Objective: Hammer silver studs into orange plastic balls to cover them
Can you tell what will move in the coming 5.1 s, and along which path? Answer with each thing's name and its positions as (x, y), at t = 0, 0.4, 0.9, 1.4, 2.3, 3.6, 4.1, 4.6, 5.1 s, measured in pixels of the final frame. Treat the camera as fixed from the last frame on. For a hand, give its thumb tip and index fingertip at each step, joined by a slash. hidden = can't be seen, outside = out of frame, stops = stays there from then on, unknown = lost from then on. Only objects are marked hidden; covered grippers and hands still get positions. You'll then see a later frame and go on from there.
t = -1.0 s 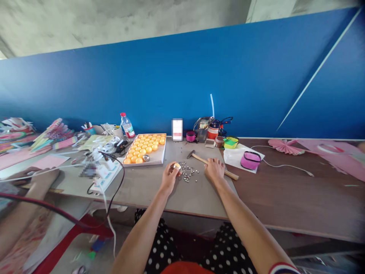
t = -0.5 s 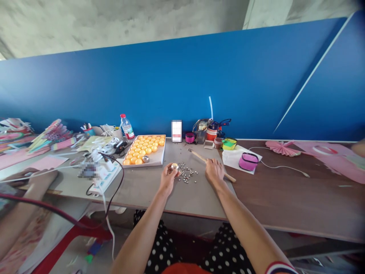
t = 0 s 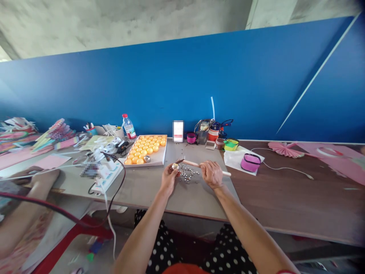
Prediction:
wooden-handled hammer: (201, 166) (202, 166) (199, 168) (201, 166) (200, 167) (214, 165) (213, 166) stops
right hand: (202, 166)/(201, 167) (202, 166)/(201, 167) (200, 166)/(200, 169) (202, 166)/(200, 167) (201, 166)/(200, 168) (209, 162)/(210, 164) (208, 164)/(210, 166) (199, 172)/(196, 172) (200, 171)/(197, 171)

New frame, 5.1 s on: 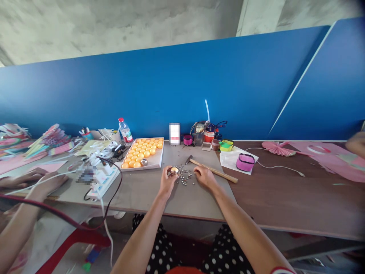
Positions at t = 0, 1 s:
small silver stud: (194, 174) (178, 170)
right hand: (197, 172)/(194, 173) (180, 171)/(179, 171)

